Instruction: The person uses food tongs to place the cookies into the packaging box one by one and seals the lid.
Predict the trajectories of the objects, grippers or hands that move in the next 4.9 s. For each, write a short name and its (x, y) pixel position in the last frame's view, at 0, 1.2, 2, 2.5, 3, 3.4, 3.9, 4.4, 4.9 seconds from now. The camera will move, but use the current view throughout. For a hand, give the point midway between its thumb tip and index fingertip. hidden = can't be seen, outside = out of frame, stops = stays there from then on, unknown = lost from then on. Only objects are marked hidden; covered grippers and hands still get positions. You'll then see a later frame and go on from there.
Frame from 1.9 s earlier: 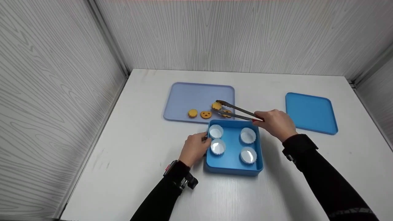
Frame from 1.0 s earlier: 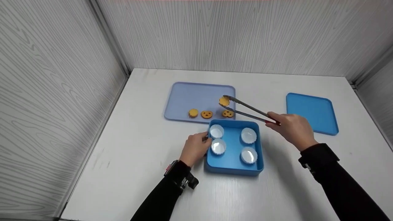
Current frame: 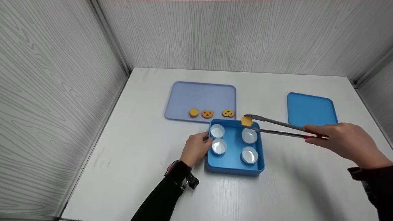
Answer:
metal tongs with red handle: (287, 130) (292, 135) (288, 134) (284, 134) (285, 134) (286, 133) (276, 121) (267, 115) (263, 115)
scalloped yellow cookie: (246, 122) (250, 132) (244, 136) stops
right hand: (303, 134) (309, 140) (301, 137) (294, 136) (295, 135) (296, 134) (288, 125) (276, 119) (272, 119)

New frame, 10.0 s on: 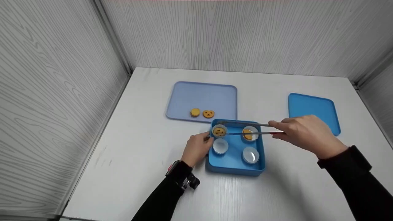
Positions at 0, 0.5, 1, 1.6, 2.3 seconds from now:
metal tongs with red handle: (257, 129) (257, 122) (251, 113) (244, 112) (239, 111)
right hand: (270, 129) (271, 122) (261, 116) (252, 115) (248, 113)

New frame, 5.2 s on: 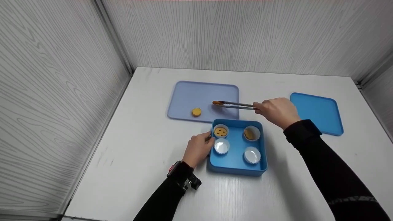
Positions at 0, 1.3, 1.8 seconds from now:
metal tongs with red handle: (246, 107) (274, 122) (289, 133)
oval cookie with three holes: (217, 103) (237, 112) (249, 124)
right hand: (254, 108) (289, 125) (308, 137)

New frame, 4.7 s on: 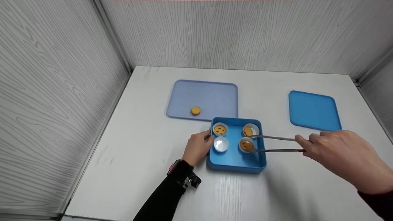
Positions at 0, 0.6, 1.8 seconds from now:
metal tongs with red handle: (286, 145) (290, 135) (254, 106)
right hand: (303, 145) (304, 135) (264, 111)

